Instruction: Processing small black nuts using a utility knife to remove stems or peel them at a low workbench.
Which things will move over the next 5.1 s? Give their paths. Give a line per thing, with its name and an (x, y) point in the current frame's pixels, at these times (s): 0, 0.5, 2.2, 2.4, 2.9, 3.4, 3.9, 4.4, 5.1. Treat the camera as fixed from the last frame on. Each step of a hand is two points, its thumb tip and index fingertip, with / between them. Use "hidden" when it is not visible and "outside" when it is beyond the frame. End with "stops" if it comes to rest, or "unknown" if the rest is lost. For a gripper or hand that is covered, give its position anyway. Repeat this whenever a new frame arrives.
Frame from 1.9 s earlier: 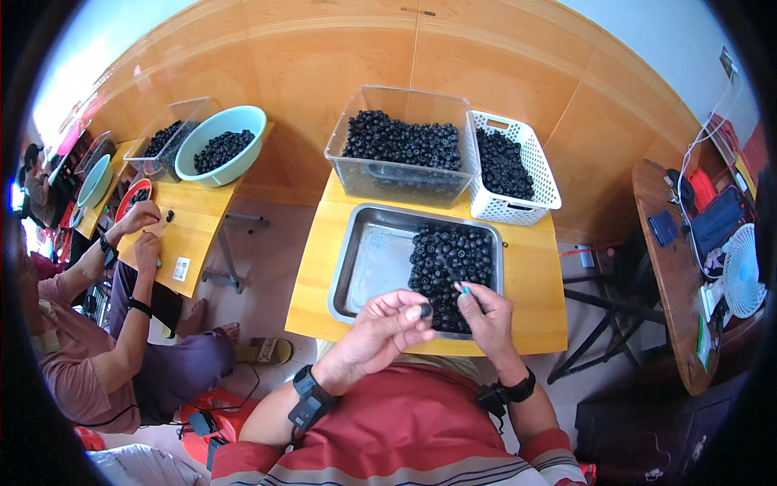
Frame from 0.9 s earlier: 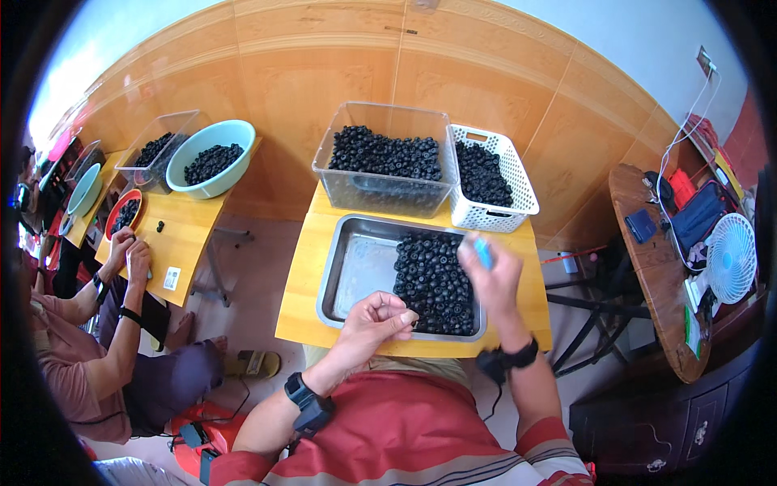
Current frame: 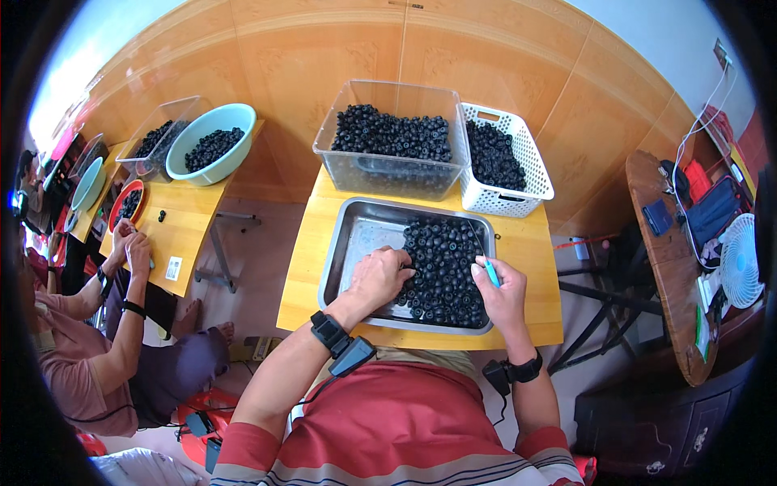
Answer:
small knife with turquoise handle: (487, 264) (475, 274) (436, 295) (427, 296) (436, 299) (508, 168) (482, 252) (474, 272) (447, 288)
left hand: (411, 271)/(405, 263) (410, 273)/(403, 264) (402, 294)/(411, 284) (407, 297)/(411, 290) (414, 306)/(409, 302) (399, 288)/(392, 278) (398, 282)/(402, 271) (398, 283)/(404, 271) (395, 275)/(399, 264)
right hand: (475, 267)/(478, 260) (463, 277)/(464, 273) (426, 303)/(428, 280) (416, 311)/(416, 289) (422, 315)/(421, 303) (495, 173)/(506, 164) (470, 260)/(475, 248) (461, 278)/(465, 265) (438, 297)/(442, 284)

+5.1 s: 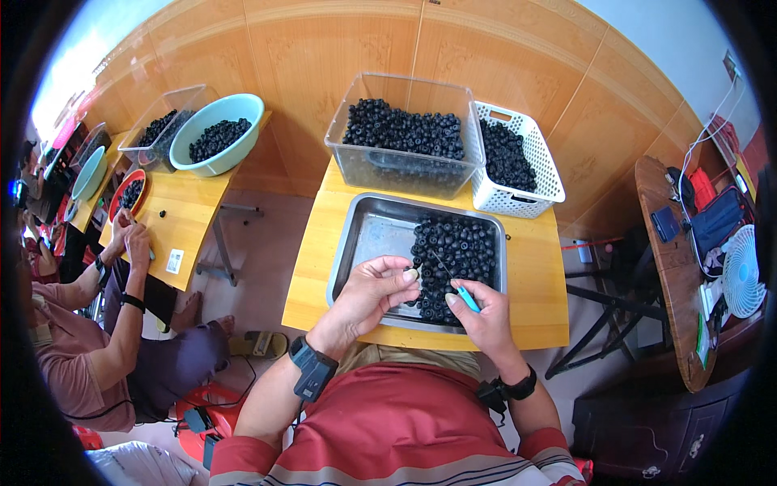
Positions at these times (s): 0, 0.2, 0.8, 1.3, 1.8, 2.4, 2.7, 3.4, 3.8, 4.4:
small knife with turquoise handle: (459, 288) (452, 289) (442, 301) (455, 275) (435, 305) (523, 171) (493, 239) (489, 275) (471, 287) (455, 294)
small black nut: (416, 273) (417, 277) (414, 278) (420, 299) (429, 308) hidden hidden hidden hidden hidden
left hand: (407, 274)/(411, 263) (406, 277)/(412, 268) (401, 279)/(407, 272) (405, 296)/(414, 287) (417, 303)/(424, 297) (416, 301)/(414, 290) (405, 295)/(406, 279) (410, 295)/(413, 282) (418, 287)/(425, 277) (411, 283)/(421, 275)
right hand: (450, 297)/(453, 284) (445, 301)/(449, 286) (438, 311)/(443, 291) (458, 289)/(459, 278) (425, 318)/(425, 293) (512, 176)/(521, 167) (483, 242)/(489, 229) (477, 280)/(482, 268) (464, 297)/(466, 283) (446, 304)/(448, 288)

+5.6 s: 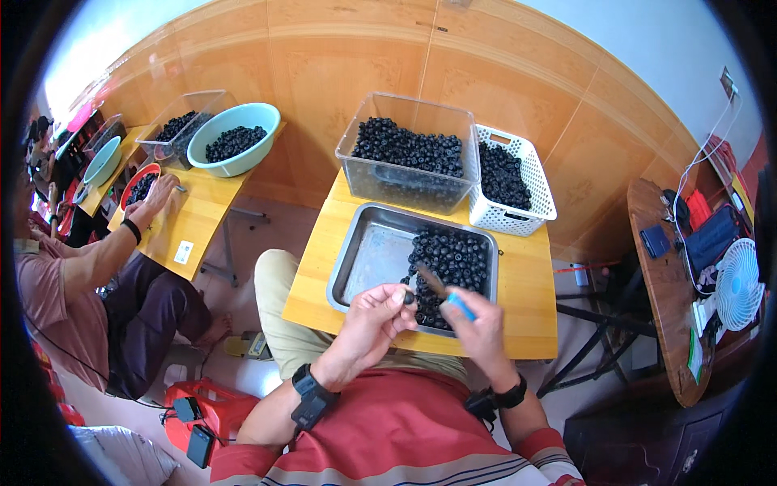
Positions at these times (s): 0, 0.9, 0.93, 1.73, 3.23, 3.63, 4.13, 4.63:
small knife with turquoise handle: (448, 296) (425, 306) (425, 306) (500, 245) (434, 302) (432, 304) (430, 301) (512, 210)
small black nut: hidden hidden hidden hidden (409, 284) (406, 288) (417, 303) hidden
left hand: (398, 293)/(410, 289) (409, 303)/(407, 302) (410, 303)/(408, 302) (405, 289)/(406, 275) (398, 286)/(405, 277) (396, 289)/(404, 281) (405, 297)/(410, 291) (409, 307)/(406, 304)
right hand: (446, 305)/(451, 290) (414, 316)/(416, 306) (414, 316)/(417, 305) (489, 248)/(494, 239) (430, 312)/(437, 292) (429, 313)/(436, 294) (420, 311)/(424, 287) (497, 209)/(505, 200)

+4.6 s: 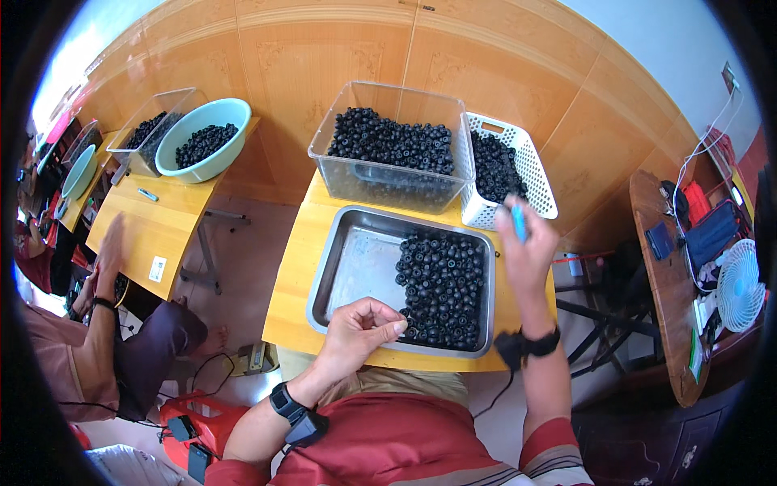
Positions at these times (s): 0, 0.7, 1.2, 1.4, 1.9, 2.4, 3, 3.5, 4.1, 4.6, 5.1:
small knife with turquoise handle: (516, 213) (483, 273) (475, 292) (474, 296) (466, 299) (447, 305) (427, 314) (426, 316) (421, 321) (421, 311) (414, 316)
small black nut: hidden hidden hidden hidden (403, 287) (399, 283) (399, 289) (393, 294) (390, 300) (399, 311) (406, 320)
left hand: (401, 325)/(397, 321) (398, 288)/(400, 274) (402, 293)/(404, 282) (404, 291)/(406, 284) (405, 294)/(405, 285) (389, 283)/(393, 276) (385, 290)/(393, 286) (382, 296)/(392, 289) (378, 299)/(389, 293) (385, 307)/(395, 306) (395, 318)/(398, 317)
right hand: (499, 213)/(507, 200) (473, 278)/(479, 266) (465, 298)/(468, 287) (463, 301)/(466, 291) (455, 305)/(457, 294) (439, 315)/(444, 300) (425, 326)/(431, 304) (422, 329)/(429, 307) (418, 332)/(425, 311) (408, 324)/(414, 299) (405, 330)/(405, 320)

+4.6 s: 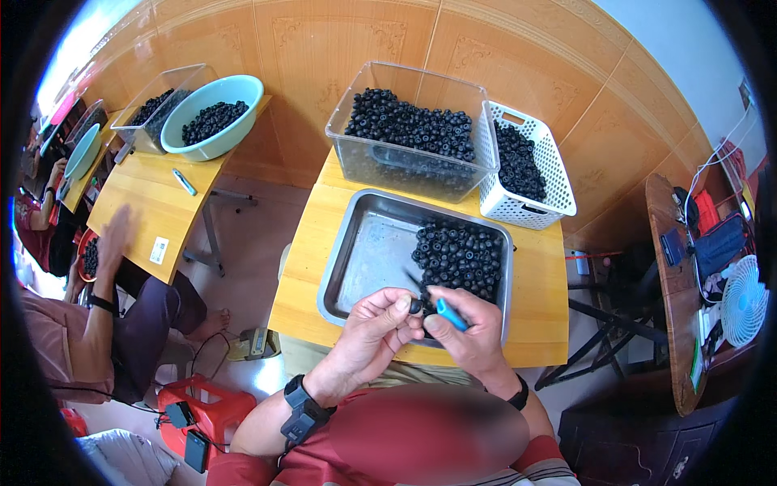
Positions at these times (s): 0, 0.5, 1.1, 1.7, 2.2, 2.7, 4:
small knife with turquoise handle: (438, 305) (431, 310) (540, 185) (504, 283) (500, 299) (469, 312) (473, 304)
left hand: (401, 300)/(412, 299) (411, 312)/(414, 310) (406, 306)/(401, 296) (417, 306)/(414, 292) (416, 308)/(421, 294) (414, 290)/(416, 281) (406, 306)/(416, 297)
right hand: (424, 319)/(431, 292) (421, 325)/(420, 314) (526, 189)/(535, 178) (494, 287)/(497, 275) (488, 305)/(491, 295) (460, 320)/(466, 307) (464, 317)/(468, 299)

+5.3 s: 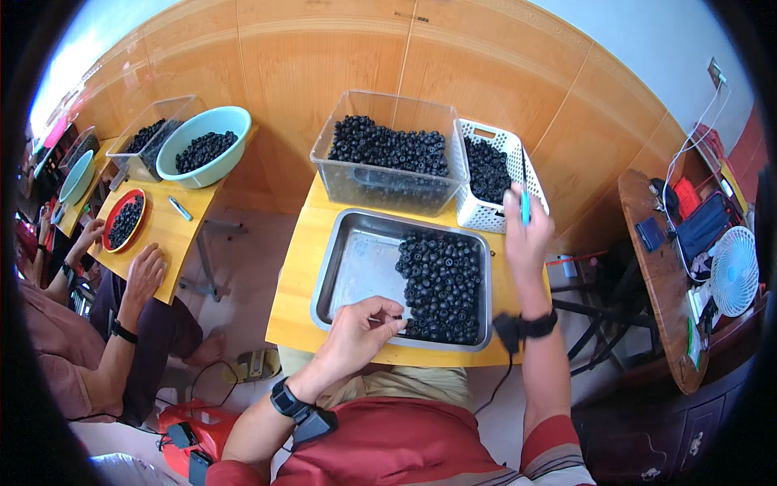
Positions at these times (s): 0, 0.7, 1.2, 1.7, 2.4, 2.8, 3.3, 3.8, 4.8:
small knife with turquoise handle: (524, 194) (499, 268) (458, 305) (432, 322) (444, 307) (423, 322) (514, 193) (489, 264) (451, 304)
small black nut: hidden (397, 316) (408, 291) (402, 297) (401, 310) (411, 323) hidden hidden hidden
small black nut: hidden hidden hidden hidden hidden hidden hidden (409, 319) (405, 298)
left hand: (402, 322)/(399, 312) (395, 324)/(396, 310) (401, 293)/(405, 286) (389, 298)/(396, 288) (390, 310)/(399, 304) (402, 320)/(410, 315) (401, 319)/(397, 307) (407, 325)/(406, 312) (398, 302)/(403, 291)
right hand: (503, 200)/(508, 192) (486, 276)/(488, 268) (449, 315)/(455, 301) (428, 334)/(434, 311) (437, 321)/(442, 299) (412, 333)/(416, 309) (502, 199)/(511, 191) (478, 267)/(482, 260) (441, 314)/(446, 301)

